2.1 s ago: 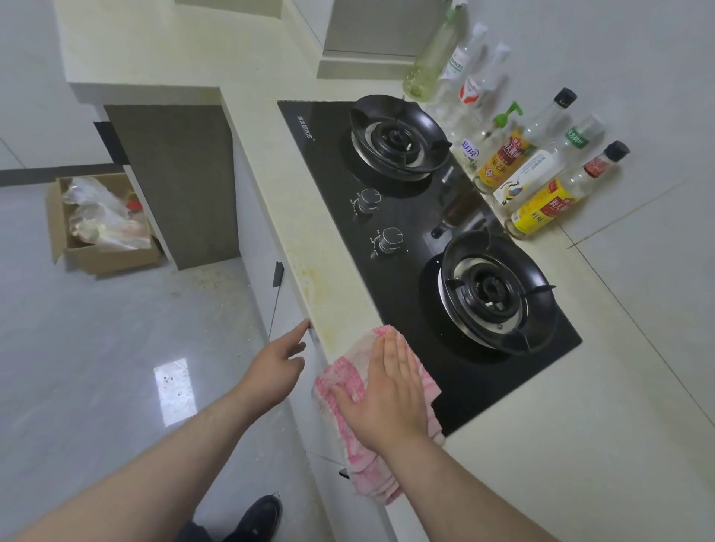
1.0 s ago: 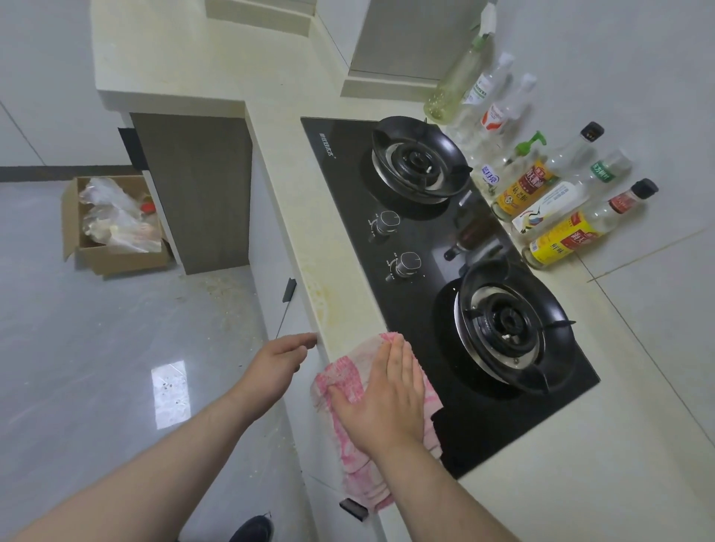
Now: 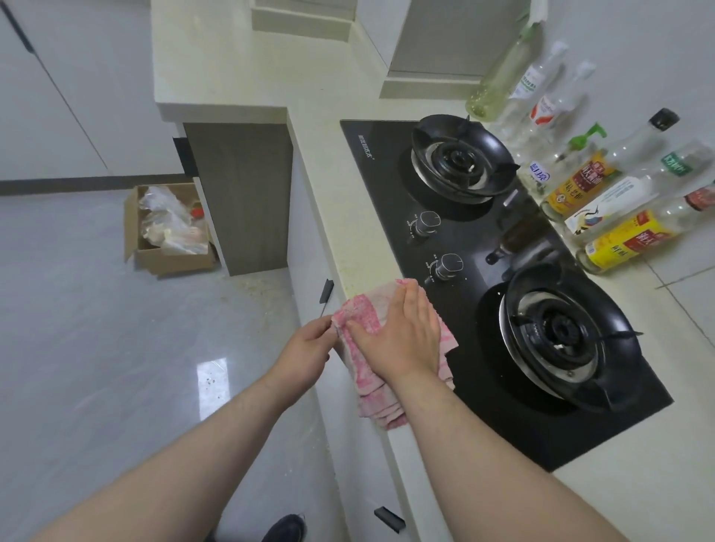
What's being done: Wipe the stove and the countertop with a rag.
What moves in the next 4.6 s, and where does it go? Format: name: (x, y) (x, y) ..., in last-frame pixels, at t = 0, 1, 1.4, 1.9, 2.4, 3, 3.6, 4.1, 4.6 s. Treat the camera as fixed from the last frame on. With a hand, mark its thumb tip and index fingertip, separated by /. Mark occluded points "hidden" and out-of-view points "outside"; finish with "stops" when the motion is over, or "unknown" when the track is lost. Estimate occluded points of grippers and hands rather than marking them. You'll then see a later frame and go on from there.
pink and white rag: (393, 352) (407, 390) (391, 339) (380, 303) (382, 313) (388, 339) (368, 276) (364, 261) (372, 295)
left hand: (337, 330)/(350, 335) (337, 334)/(366, 300) (330, 306)/(352, 299) (328, 280)/(348, 289) (326, 274)/(346, 263) (331, 302)/(332, 315) (307, 240)/(322, 217) (309, 241)/(331, 217) (310, 244)/(325, 216)
right hand: (349, 317)/(407, 279) (363, 353)/(422, 307) (348, 305)/(404, 265) (338, 271)/(391, 236) (339, 279)/(396, 246) (350, 304)/(407, 268) (331, 246)/(383, 214) (327, 234)/(378, 204) (337, 263)/(390, 229)

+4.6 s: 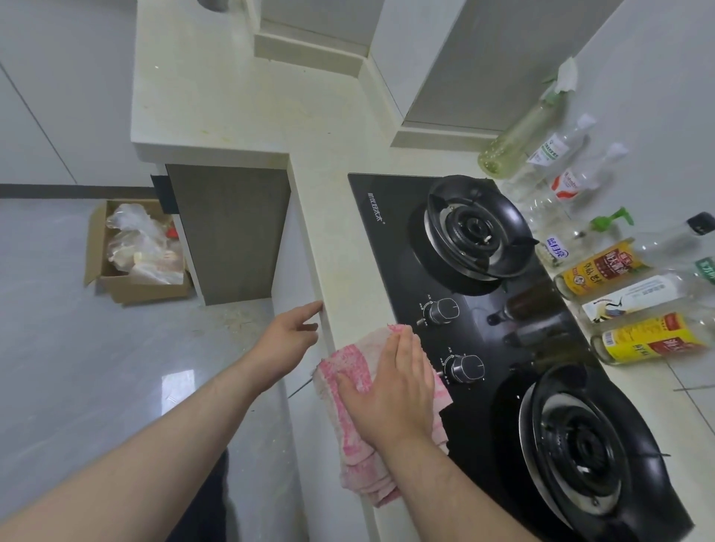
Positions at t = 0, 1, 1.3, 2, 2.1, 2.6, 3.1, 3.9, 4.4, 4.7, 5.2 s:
pink and white rag: (382, 411) (350, 279) (354, 306) (347, 282) (345, 272) (331, 214) (321, 178) (328, 206) (324, 177) (318, 159) (320, 166)
left hand: (310, 335)/(328, 298) (301, 254)/(320, 249) (298, 248)/(314, 233) (290, 241)/(307, 238) (289, 237)/(305, 232) (276, 191)/(294, 186) (279, 167)/(289, 177) (255, 168)/(257, 171) (276, 143)/(285, 151) (293, 130)/(294, 142) (331, 179)/(338, 161)
right hand: (341, 368)/(404, 323) (310, 245)/(365, 218) (317, 272)/(376, 245) (313, 251)/(369, 224) (309, 239)/(364, 215) (298, 183)/(347, 164) (288, 150)/(336, 133) (290, 176)/(339, 159) (296, 142)/(339, 133) (314, 119)/(332, 115) (384, 191)/(405, 197)

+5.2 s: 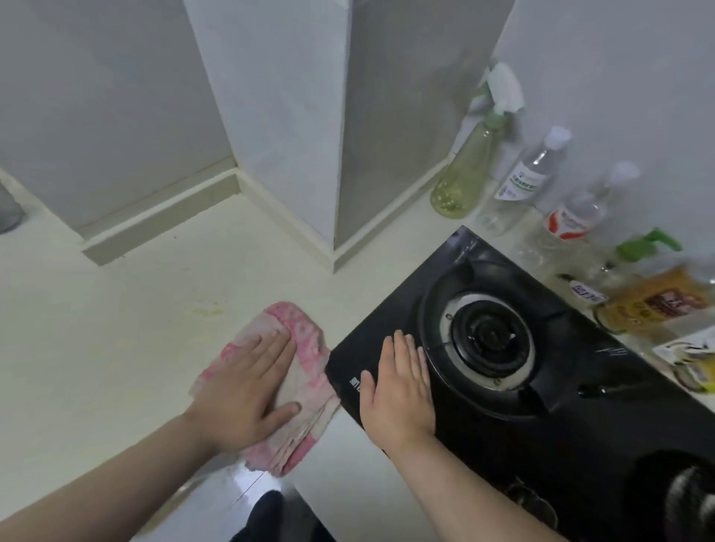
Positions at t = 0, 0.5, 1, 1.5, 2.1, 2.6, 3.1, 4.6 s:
pink and white rag: (271, 386) (338, 319) (279, 362) (321, 323) (267, 357) (269, 276) (268, 297) (233, 249)
left hand: (297, 402)/(287, 349) (372, 315)/(375, 276) (304, 371)/(311, 328) (353, 317)/(363, 280) (291, 347)/(290, 320) (296, 259)/(277, 225) (295, 279)/(276, 238) (268, 235)/(244, 198)
right hand: (367, 372)/(389, 341) (369, 367)/(395, 333) (362, 368)/(396, 328) (365, 369)/(396, 337) (365, 370)/(395, 338) (333, 296)/(354, 266) (324, 292)/(348, 261) (324, 292)/(348, 261)

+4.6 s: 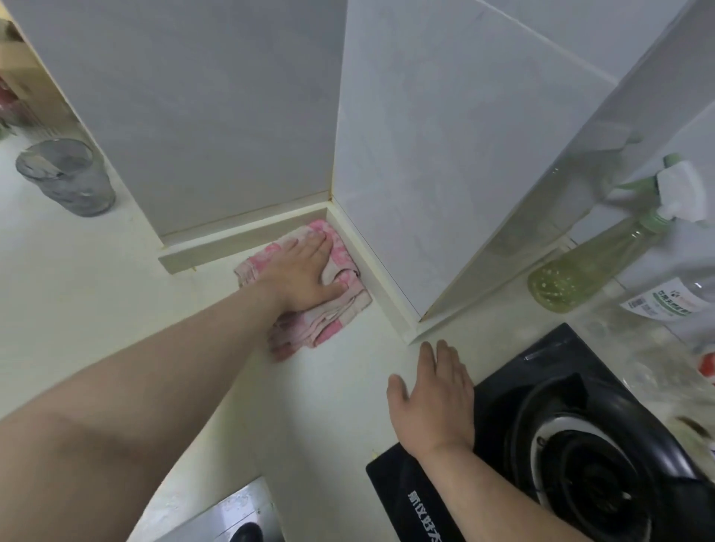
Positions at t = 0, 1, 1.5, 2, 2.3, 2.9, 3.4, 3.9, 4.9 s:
pink and white rag: (304, 288) (273, 407) (249, 297) (267, 376) (273, 394) (284, 291) (341, 398) (330, 402) (229, 392)
left hand: (346, 283)/(328, 236) (323, 389)/(263, 352) (295, 292)/(250, 253) (317, 371)/(274, 319) (323, 389)/(274, 334) (328, 298)/(297, 251) (389, 416)/(363, 344) (55, 468)/(64, 429) outside
right hand: (397, 369)/(429, 336) (397, 373)/(428, 338) (398, 372)/(429, 337) (398, 370)/(430, 339) (396, 370)/(429, 338) (397, 369)/(430, 336) (392, 371)/(433, 335) (340, 399)/(341, 362) (184, 394)/(172, 341)

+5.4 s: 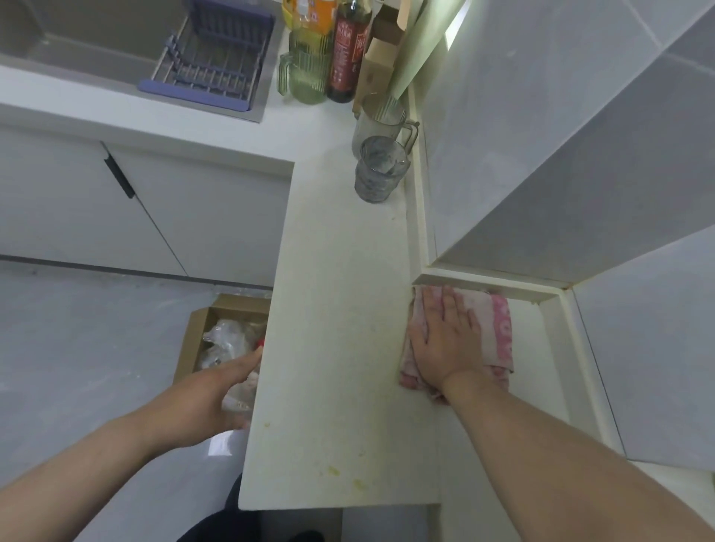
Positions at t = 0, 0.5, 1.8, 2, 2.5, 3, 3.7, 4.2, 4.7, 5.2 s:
pink and white rag: (457, 342) (443, 427) (430, 350) (426, 395) (415, 484) (407, 456) (403, 328) (386, 428) (373, 467) (354, 355)
left hand: (265, 420)/(276, 340) (266, 371)/(282, 350) (242, 388)/(268, 361) (245, 398)/(263, 379) (245, 422)/(263, 414) (252, 415)/(265, 407) (250, 413)/(255, 412) (225, 420)/(258, 418) (224, 421)/(256, 416) (243, 419)/(250, 428)
right hand: (419, 320)/(431, 288) (404, 402)/(412, 357) (392, 323)/(403, 296) (384, 370)/(395, 337) (371, 458)/(378, 404) (371, 467)/(372, 404) (372, 327)/(377, 280) (348, 449)/(351, 374) (328, 488)/(336, 413) (312, 360)/(326, 309)

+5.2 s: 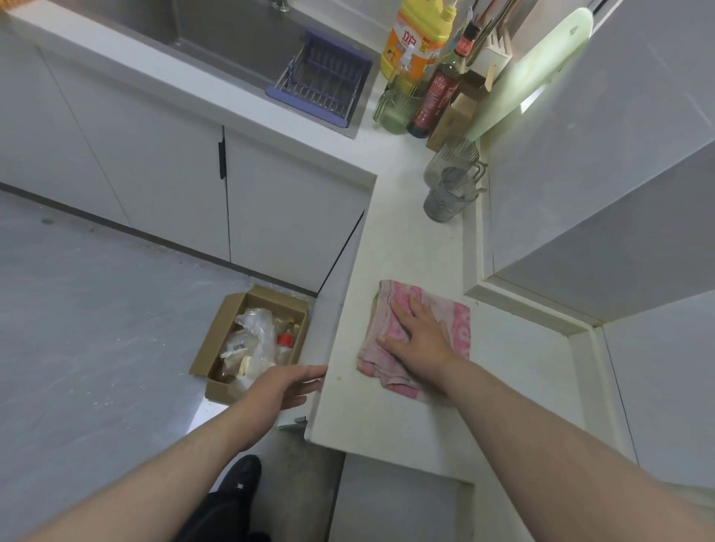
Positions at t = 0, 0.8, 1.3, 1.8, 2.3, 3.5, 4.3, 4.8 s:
pink and white rag: (414, 340) (405, 398) (390, 423) (381, 351) (390, 305) (384, 366) (403, 279) (402, 324)
left hand: (309, 375)/(322, 380) (302, 364)/(329, 370) (297, 363)/(328, 372) (299, 339)/(326, 358) (299, 346)/(328, 359) (411, 364)/(389, 312) (428, 286)/(416, 246) (434, 333)/(426, 296)
right hand: (379, 336)/(393, 297) (363, 395)/(380, 346) (345, 426)/(363, 377) (342, 343)/(359, 306) (353, 299)/(370, 269) (455, 398)/(454, 373) (452, 399)/(453, 376) (452, 400)/(458, 377)

